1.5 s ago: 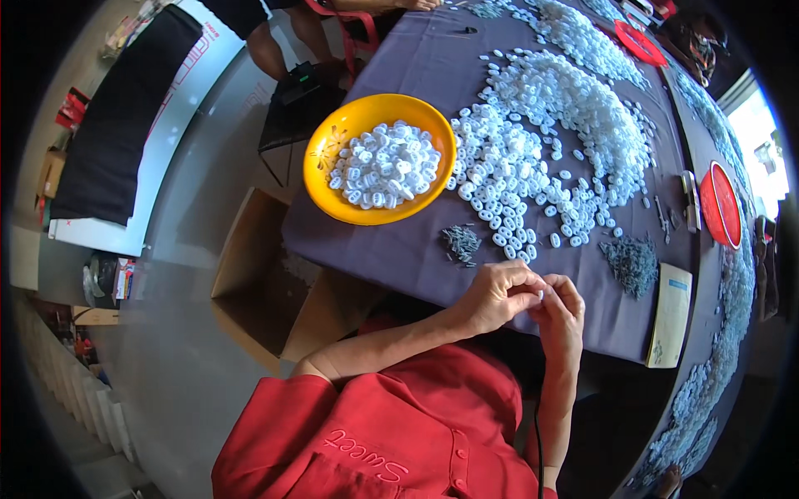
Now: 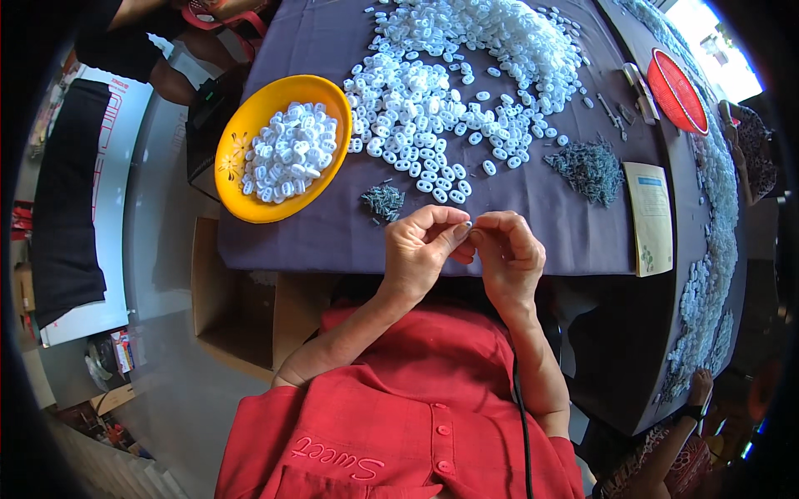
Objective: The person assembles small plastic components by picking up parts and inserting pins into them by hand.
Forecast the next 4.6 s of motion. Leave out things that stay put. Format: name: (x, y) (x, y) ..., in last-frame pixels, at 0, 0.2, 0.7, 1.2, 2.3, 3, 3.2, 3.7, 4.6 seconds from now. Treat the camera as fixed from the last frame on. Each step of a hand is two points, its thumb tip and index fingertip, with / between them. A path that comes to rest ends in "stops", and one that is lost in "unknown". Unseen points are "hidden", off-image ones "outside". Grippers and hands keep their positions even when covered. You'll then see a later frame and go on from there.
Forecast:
white oval plastic shell: (464, 187) (464, 187) (463, 186) (479, 191) (467, 208) (469, 209) (469, 212) (470, 216) (462, 220)
small white plastic insert: (469, 223) (466, 225) (451, 219) (452, 213) (459, 214) hidden hidden hidden hidden
left hand: (467, 222)/(468, 219) (461, 223)/(464, 220) (447, 215)/(448, 208) (451, 210)/(451, 204) (459, 211)/(459, 203) (463, 212)/(468, 211) (462, 211)/(465, 211) (468, 214)/(469, 217) (461, 214)/(467, 219)
right hand: (477, 231)/(482, 223) (472, 232)/(475, 225) (473, 191)/(478, 184) (484, 195)/(485, 190) (474, 214)/(473, 205) (477, 216)/(475, 206) (471, 222)/(472, 206) (466, 228)/(473, 206) (463, 228)/(466, 211)

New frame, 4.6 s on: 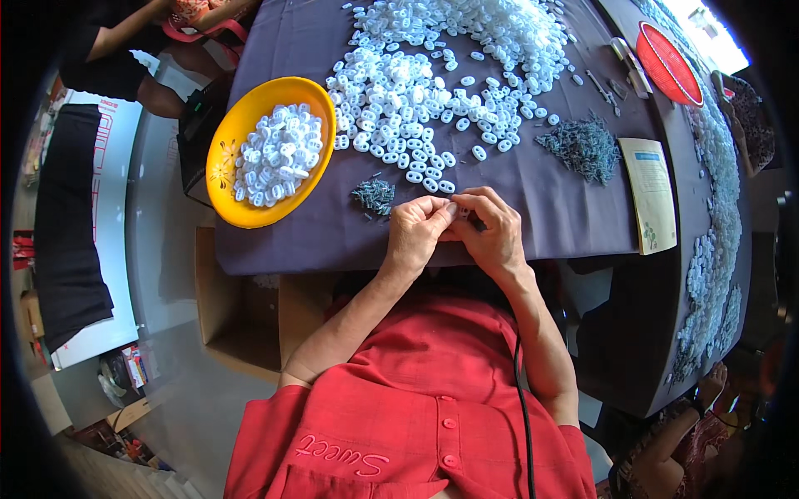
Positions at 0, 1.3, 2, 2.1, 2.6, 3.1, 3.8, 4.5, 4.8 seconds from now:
right hand: (457, 216)/(458, 198) (460, 213)/(462, 198) (543, 147)/(542, 143) (542, 142)/(541, 140) (545, 144)/(545, 143) (543, 158)/(544, 154) (529, 177)/(531, 167) (459, 217)/(457, 196) (457, 215)/(457, 195)

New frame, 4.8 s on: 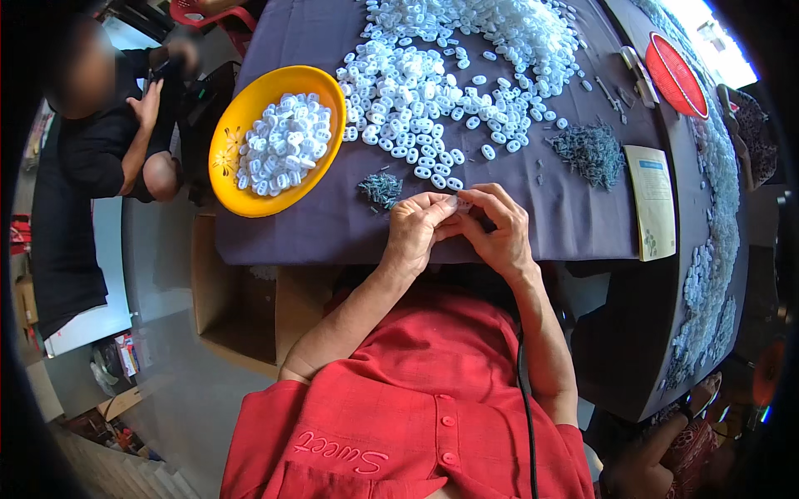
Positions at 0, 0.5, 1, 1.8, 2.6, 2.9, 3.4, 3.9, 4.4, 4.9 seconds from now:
white oval plastic shell: (461, 205) (459, 203) (460, 202) (461, 199) (464, 206) (465, 207) (461, 209) (460, 208) (453, 202) (355, 165)
right hand: (464, 213)/(466, 192) (472, 213)/(469, 195) (549, 177)/(548, 172) (543, 189)/(543, 185) (470, 219)/(469, 196) (470, 220)/(469, 199) (469, 221)/(465, 203) (469, 218)/(465, 199) (470, 218)/(466, 199) (478, 216)/(476, 210)

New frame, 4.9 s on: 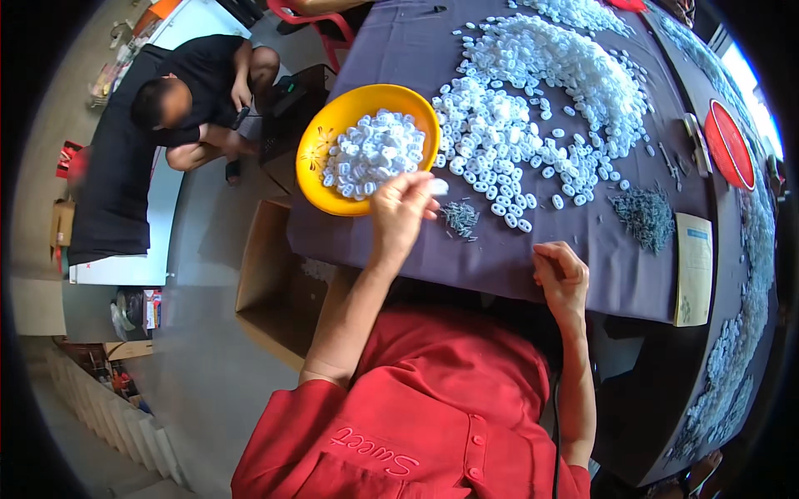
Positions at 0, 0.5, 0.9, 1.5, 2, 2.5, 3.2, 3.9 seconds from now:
left hand: (431, 181)/(435, 176) (487, 224)/(490, 220) (525, 252)/(526, 254) (544, 244)/(539, 252) (530, 255)/(524, 260) (481, 225)/(480, 222) (523, 226)/(522, 222) (521, 235)/(524, 231)

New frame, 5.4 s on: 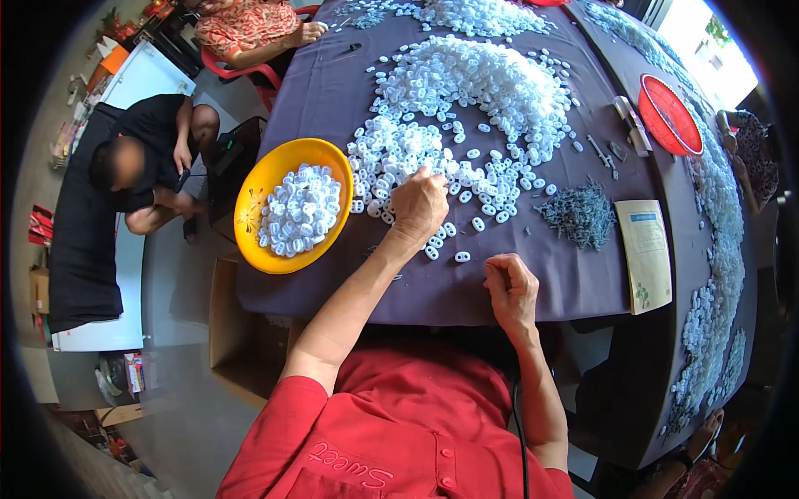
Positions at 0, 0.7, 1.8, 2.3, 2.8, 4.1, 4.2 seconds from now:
left hand: (445, 190)/(441, 187) (455, 191)/(450, 189) (449, 266)/(452, 258) (453, 268)/(455, 262) (454, 272)/(455, 268) (447, 266)/(445, 261) (447, 266)/(445, 261)
right hand: (491, 268)/(493, 266) (491, 267)/(491, 265) (466, 273)/(462, 271) (465, 273)/(462, 276) (465, 275)/(462, 275) (465, 262)/(466, 254) (465, 263)/(466, 254)

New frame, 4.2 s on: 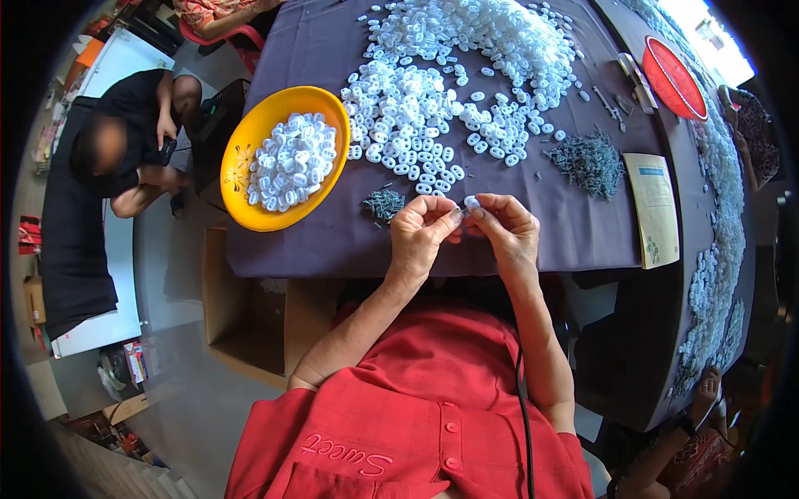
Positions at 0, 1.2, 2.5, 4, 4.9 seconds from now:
right hand: (476, 208)/(476, 199) (472, 211)/(472, 202) (467, 225)/(468, 203) (463, 229)/(465, 202) (462, 231)/(465, 205)

